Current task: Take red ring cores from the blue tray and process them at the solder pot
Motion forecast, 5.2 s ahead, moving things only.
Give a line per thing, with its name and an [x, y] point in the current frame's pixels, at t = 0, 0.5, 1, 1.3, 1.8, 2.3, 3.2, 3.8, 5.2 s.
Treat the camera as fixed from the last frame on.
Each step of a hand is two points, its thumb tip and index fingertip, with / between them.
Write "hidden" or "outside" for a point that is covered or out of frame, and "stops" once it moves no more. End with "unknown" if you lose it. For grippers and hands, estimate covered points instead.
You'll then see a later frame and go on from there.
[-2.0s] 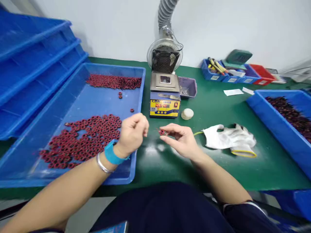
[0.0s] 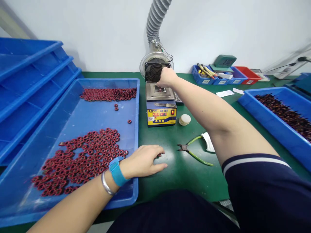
single red ring core: hidden [161, 81] [155, 130] [152, 131] [130, 121] [98, 112] hidden hidden hidden
handful of red ring cores: hidden hidden hidden hidden hidden hidden [110, 135] [112, 128] [112, 126]
left hand: [166, 166]/[163, 157] [166, 165]/[164, 157] [161, 140]/[154, 133] [153, 132]/[148, 131] [129, 126]/[128, 124] [106, 116]/[105, 113] [99, 145]/[103, 127] [107, 138]/[111, 123] [113, 135]/[113, 122]
right hand: [155, 83]/[158, 76] [157, 81]/[162, 76] [154, 134]/[157, 128] [158, 146]/[160, 141] [171, 168]/[169, 164] [172, 173]/[170, 169] [119, 148]/[118, 129] [115, 134]/[116, 123] [115, 135]/[114, 122]

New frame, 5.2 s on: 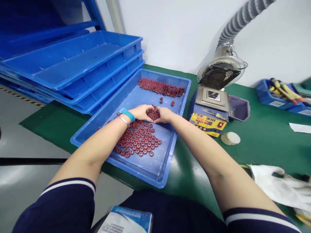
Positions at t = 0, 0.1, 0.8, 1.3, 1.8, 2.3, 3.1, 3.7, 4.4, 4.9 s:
handful of red ring cores: [153, 114] [153, 114] [154, 115] [155, 116] [155, 111] [199, 123] [196, 170] stops
green-handled cutting pliers: [244, 166] [244, 166] [244, 166] [244, 166] [244, 166] [244, 166] [239, 182] [250, 165] [247, 163] [249, 165]
single red ring core: hidden hidden hidden hidden hidden [155, 108] [155, 108] [158, 104] [194, 143] [191, 154]
left hand: [153, 122]/[155, 111] [153, 122]/[155, 111] [154, 123]/[154, 113] [154, 124]/[154, 114] [155, 118]/[155, 107] [195, 134]/[198, 116] [197, 154]/[192, 131] [163, 110]/[160, 107] [184, 149]/[188, 147] [146, 153]/[154, 127]
right hand: [154, 123]/[155, 111] [154, 123]/[155, 112] [155, 125]/[155, 114] [155, 125]/[156, 114] [156, 121]/[156, 106] [197, 137]/[200, 117] [228, 189]/[228, 171] [246, 171]/[244, 171] [245, 173]/[244, 171] [226, 174]/[233, 163]

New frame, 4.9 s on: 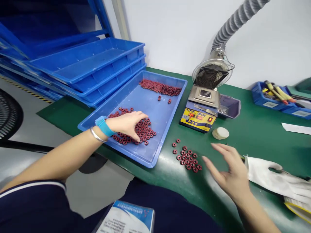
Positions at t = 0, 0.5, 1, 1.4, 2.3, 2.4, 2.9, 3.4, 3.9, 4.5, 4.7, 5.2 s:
handful of red ring cores: [145, 129] [142, 131] [145, 128] [146, 123] stops
left hand: [140, 140]/[149, 118] [133, 142]/[142, 122] [140, 139]/[144, 124] [143, 136]/[145, 119] [143, 135]/[144, 119] [144, 135]/[143, 118] [142, 118]/[142, 118] [139, 118]/[142, 114] [141, 135]/[144, 122] [144, 135]/[145, 120] [145, 135]/[145, 120] [147, 133]/[148, 120]
right hand: [206, 157]/[211, 146] [152, 148]/[151, 127] [150, 137]/[150, 124] [151, 136]/[152, 119] [152, 136]/[152, 119] [152, 136]/[153, 118] [152, 136]/[152, 119] [151, 136]/[152, 120] [151, 137]/[152, 120] [152, 138]/[151, 120] [151, 138]/[151, 119] [150, 135]/[152, 118]

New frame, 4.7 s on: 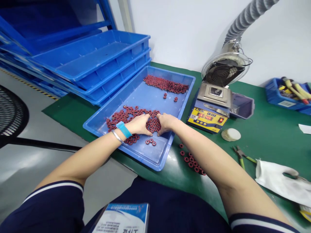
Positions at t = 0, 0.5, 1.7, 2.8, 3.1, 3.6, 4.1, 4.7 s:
handful of red ring cores: [153, 123] [154, 123] [155, 121] [156, 121] [156, 121] [156, 121] [156, 115] [221, 143]
left hand: [151, 135]/[151, 119] [153, 133]/[154, 119] [155, 134]/[153, 120] [156, 133]/[153, 121] [157, 133]/[153, 121] [156, 132]/[153, 122] [156, 124]/[153, 113] [213, 156]/[214, 137]
right hand: [158, 138]/[157, 118] [156, 135]/[158, 117] [155, 134]/[157, 117] [160, 133]/[158, 118] [160, 133]/[158, 118] [158, 133]/[157, 119] [158, 125]/[158, 109] [217, 159]/[226, 136]

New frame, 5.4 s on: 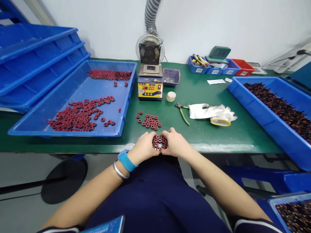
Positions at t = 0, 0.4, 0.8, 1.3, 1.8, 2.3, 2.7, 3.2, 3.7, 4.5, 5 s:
handful of red ring cores: [160, 142] [154, 124] [155, 123] [155, 123] [154, 124] [153, 117] stops
small handful of red ring cores: [108, 122] [108, 122] [108, 122] [108, 122] [108, 122] [108, 122] [108, 122] [112, 121] [120, 113] [121, 110] [141, 121]
left hand: [158, 151]/[157, 140] [153, 132]/[150, 119] [150, 136]/[140, 119] [149, 136]/[137, 118] [154, 132]/[134, 114] [157, 124]/[137, 106] [108, 115]/[105, 100] [109, 123]/[112, 118] [122, 119]/[122, 107] [123, 113]/[123, 112] [140, 120]/[140, 120]
right hand: [163, 151]/[162, 138] [162, 127]/[165, 113] [185, 148]/[188, 139] [175, 130]/[172, 132] [162, 130]/[163, 131] [159, 132]/[165, 130] [161, 124]/[166, 125] stops

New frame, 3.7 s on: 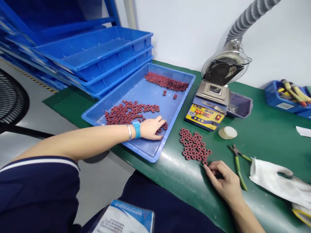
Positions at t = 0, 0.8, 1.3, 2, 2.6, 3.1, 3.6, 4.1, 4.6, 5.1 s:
small handful of red ring cores: [161, 128] [163, 124] [194, 171] [189, 166] stops
small handful of red ring cores: hidden [152, 109] [152, 109] [155, 109] [156, 109] [156, 110] [159, 111] [157, 106] [178, 143] [202, 189]
left hand: [162, 136]/[166, 122] [164, 129]/[164, 128] [196, 173]/[193, 169] [154, 108]/[156, 98] [151, 114]/[154, 103] [166, 109]/[160, 105] [165, 111]/[159, 110] [162, 106]/[158, 108] [190, 122]/[186, 136] [207, 200]/[197, 185]
right hand: [205, 167]/[210, 173] [207, 167]/[210, 172] [207, 169]/[210, 173] [208, 170]/[211, 173] [209, 168]/[212, 172] [209, 168]/[211, 171] [209, 170]/[211, 172] [210, 170]/[212, 174] [211, 172]/[213, 174] [215, 170]/[218, 173]

